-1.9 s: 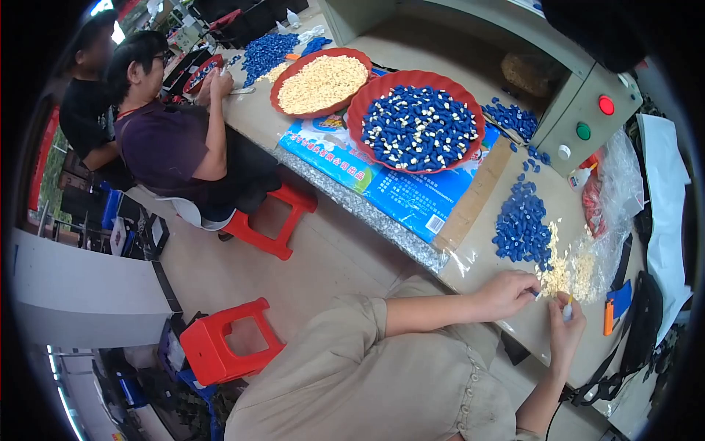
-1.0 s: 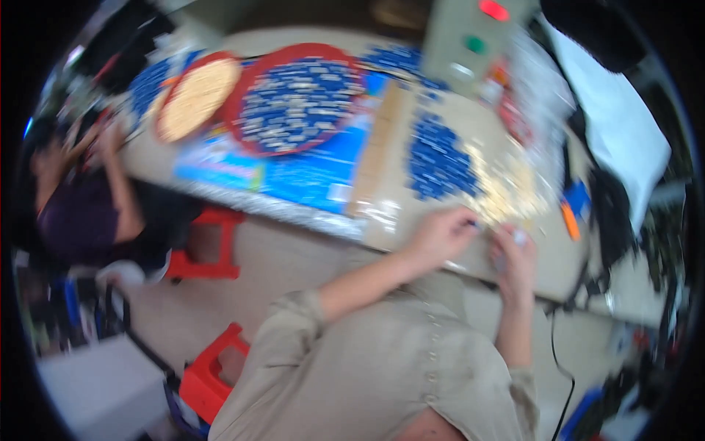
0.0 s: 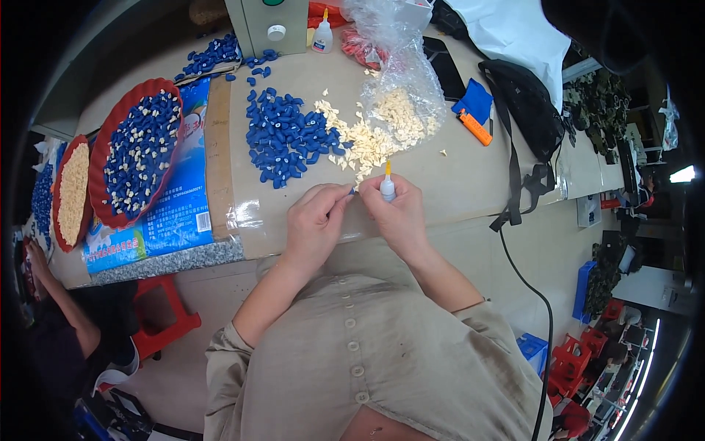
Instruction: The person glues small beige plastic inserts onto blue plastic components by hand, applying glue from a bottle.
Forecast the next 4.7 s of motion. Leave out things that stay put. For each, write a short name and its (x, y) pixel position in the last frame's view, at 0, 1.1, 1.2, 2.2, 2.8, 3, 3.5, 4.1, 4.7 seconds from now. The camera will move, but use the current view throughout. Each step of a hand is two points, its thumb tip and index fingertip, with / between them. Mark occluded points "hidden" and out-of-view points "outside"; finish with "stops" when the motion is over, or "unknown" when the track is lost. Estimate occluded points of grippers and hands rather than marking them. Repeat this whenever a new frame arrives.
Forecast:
small glue bottle with yellow nozzle: (388, 187) (388, 187) (387, 188) (393, 180) (407, 164) (410, 164) (407, 179) stops
blue plastic component: (350, 191) (354, 194) (353, 195) hidden hidden (275, 202) (320, 197) (321, 199) hidden
blue plastic component: hidden hidden hidden hidden hidden (292, 182) (342, 180) (342, 181) hidden
small beige plastic insert: (357, 189) (360, 194) (359, 194) hidden hidden hidden (318, 201) (319, 203) hidden
left hand: (348, 199)/(349, 190) (348, 199)/(352, 189) (347, 199)/(352, 189) (281, 185)/(275, 182) (281, 199)/(282, 182) (290, 189)/(286, 177) (346, 189)/(343, 179) (346, 190)/(343, 179) unknown
right hand: (365, 188)/(364, 192) (364, 195)/(367, 196) (364, 195)/(366, 196) (402, 168)/(383, 159) (416, 163)/(408, 152) (422, 160)/(412, 152) (411, 176)/(409, 167) (407, 178)/(407, 171) (404, 178)/(406, 170)

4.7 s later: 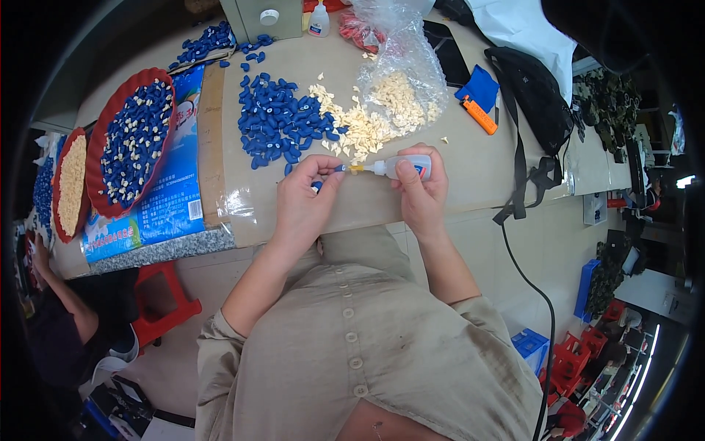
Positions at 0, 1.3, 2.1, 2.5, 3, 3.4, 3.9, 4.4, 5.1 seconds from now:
small glue bottle with yellow nozzle: (402, 166) (389, 163) (382, 163) (371, 184) (394, 169) (388, 172) (387, 169) (388, 172) (382, 176)
blue plastic component: hidden (312, 192) (316, 196) (302, 195) (310, 197) (314, 198) (315, 199) (317, 199) (323, 202)
blue plastic component: hidden (335, 172) (340, 177) (324, 171) (336, 178) (341, 181) (344, 182) stops
small beige plastic insert: hidden (308, 196) (313, 200) (297, 200) (306, 203) (310, 204) (311, 205) (314, 205) (319, 208)
right hand: (401, 165)/(404, 157) (369, 171)/(381, 166) (372, 170)/(380, 165) (359, 190)/(368, 185) (364, 178)/(365, 173) (362, 181)/(360, 178) (360, 181)/(358, 178) (362, 180)/(362, 180) (359, 185)/(358, 187)

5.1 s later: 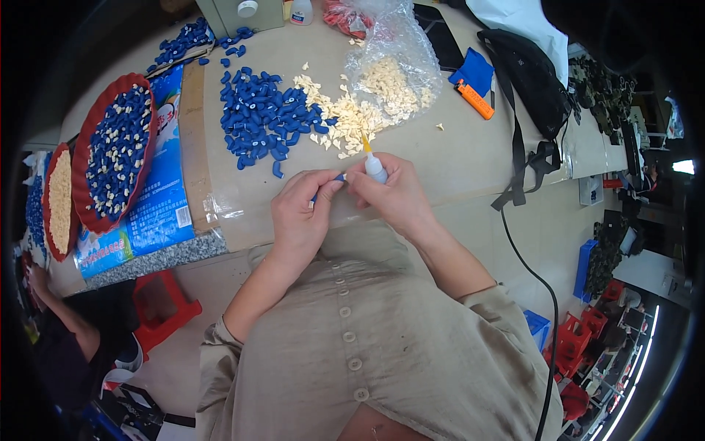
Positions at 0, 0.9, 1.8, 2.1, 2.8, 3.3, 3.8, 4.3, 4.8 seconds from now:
small glue bottle with yellow nozzle: (374, 168) (378, 170) (362, 149) (375, 137) (396, 157) (394, 155) (394, 154) (397, 152) (411, 142)
blue plastic component: (314, 198) (238, 213) hidden hidden hidden hidden hidden hidden hidden
blue plastic component: (339, 178) (246, 190) hidden hidden hidden hidden hidden hidden hidden
blue plastic component: (277, 169) (277, 169) (342, 169) (334, 157) (322, 157) stops
small beige plastic insert: (311, 205) (232, 224) hidden hidden hidden hidden hidden hidden hidden
left hand: (336, 184)/(337, 178) (242, 169)/(250, 175) (337, 160)/(348, 158) (340, 166)/(343, 153) (328, 164)/(327, 151) (329, 165)/(328, 153) unknown
right hand: (351, 178)/(351, 180) (380, 155)/(370, 153) (386, 137)/(362, 132) (397, 133)/(378, 127) (401, 155)/(399, 145) (400, 153)/(397, 144) (398, 152)/(396, 143) (401, 149)/(399, 142) (411, 148)/(415, 128)

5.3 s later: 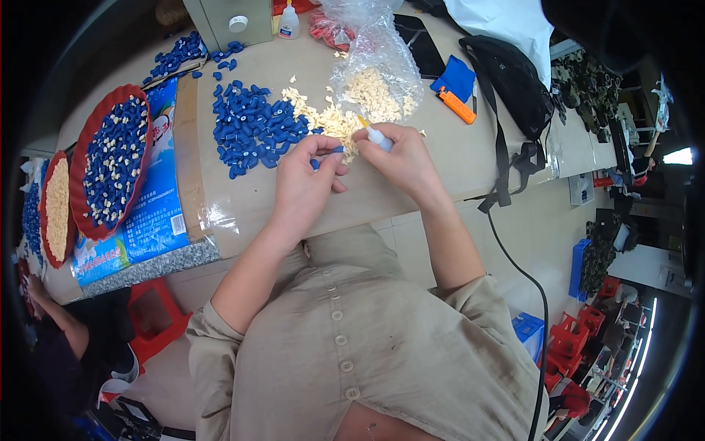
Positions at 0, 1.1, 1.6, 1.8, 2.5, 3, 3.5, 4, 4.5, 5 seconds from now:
small glue bottle with yellow nozzle: (378, 138) (388, 154) (384, 168) (377, 172) (369, 172) (372, 177) (371, 179) (384, 178) (400, 158) (354, 158)
blue plastic component: (337, 149) (329, 174) (333, 179) (335, 181) (333, 180) (338, 187) (340, 192) hidden hidden hidden
blue plastic component: hidden hidden hidden hidden hidden hidden hidden hidden (278, 158) (337, 172)
small beige plastic insert: hidden hidden (352, 177) (346, 181) (339, 179) (346, 186) (346, 190) hidden hidden hidden
left hand: (338, 157)/(338, 147) (330, 181)/(330, 170) (333, 188)/(333, 175) (332, 189)/(334, 177) (331, 190)/(334, 182) (333, 193)/(339, 186) (334, 196)/(341, 189) (259, 172)/(267, 179) (276, 163)/(275, 160) (337, 177)/(340, 164)
right hand: (364, 148)/(365, 145) (371, 160)/(374, 152) (360, 179)/(358, 175) (356, 182)/(356, 178) (349, 181)/(351, 178) (353, 188)/(354, 192) (351, 193)/(352, 196) (388, 164)/(370, 157) (411, 148)/(395, 138) (372, 146)/(357, 141)

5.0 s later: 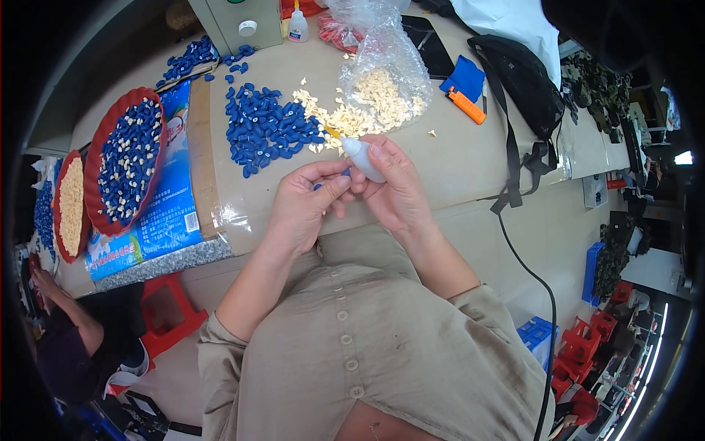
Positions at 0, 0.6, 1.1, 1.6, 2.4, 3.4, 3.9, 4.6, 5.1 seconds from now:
small glue bottle with yellow nozzle: (362, 158) (397, 157) (395, 161) (394, 161) (405, 155) (409, 161) (394, 165) (377, 171) (380, 170)
blue plastic component: (346, 172) (328, 164) (330, 166) (330, 167) (330, 166) (337, 175) (344, 178) stops
small beige plastic insert: hidden hidden hidden hidden hidden hidden (367, 174) (352, 182) (352, 180)
left hand: (346, 177)/(349, 165) (330, 171)/(331, 157) (330, 173)/(331, 155) (330, 174)/(331, 155) (331, 172)/(332, 156) (339, 181)/(341, 170) (343, 185)/(347, 173) stops
right hand: (379, 146)/(365, 141) (401, 154)/(397, 144) (399, 160)/(396, 149) (397, 158)/(395, 151) (411, 150)/(407, 144) (395, 165)/(400, 165) (377, 173)/(378, 172) (360, 179)/(360, 179) (358, 182)/(359, 186)

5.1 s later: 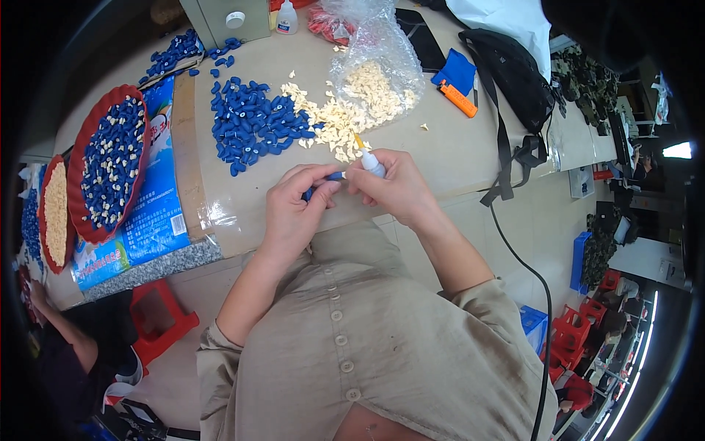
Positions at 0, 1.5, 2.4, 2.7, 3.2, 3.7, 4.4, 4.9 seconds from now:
small glue bottle with yellow nozzle: (372, 164) (387, 172) (387, 169) (387, 169) (391, 151) (396, 162) (389, 163) (387, 164)
blue plastic component: (335, 176) (261, 154) hidden hidden hidden hidden hidden hidden
blue plastic component: hidden hidden hidden (264, 149) (299, 160) (320, 166) stops
small beige plastic insert: (344, 175) (266, 141) hidden hidden hidden hidden hidden hidden
left hand: (335, 184)/(340, 171) (248, 155)/(259, 144) (243, 143)/(231, 133) (268, 156)/(260, 148) (300, 167)/(301, 155) (323, 174)/(323, 164) stops
right hand: (351, 177)/(351, 181) (385, 156)/(371, 156) (397, 156)/(379, 146) (396, 155)/(380, 145) (396, 148)/(388, 135) (400, 159)/(396, 151) (392, 162)/(390, 155) (388, 162)/(387, 156)

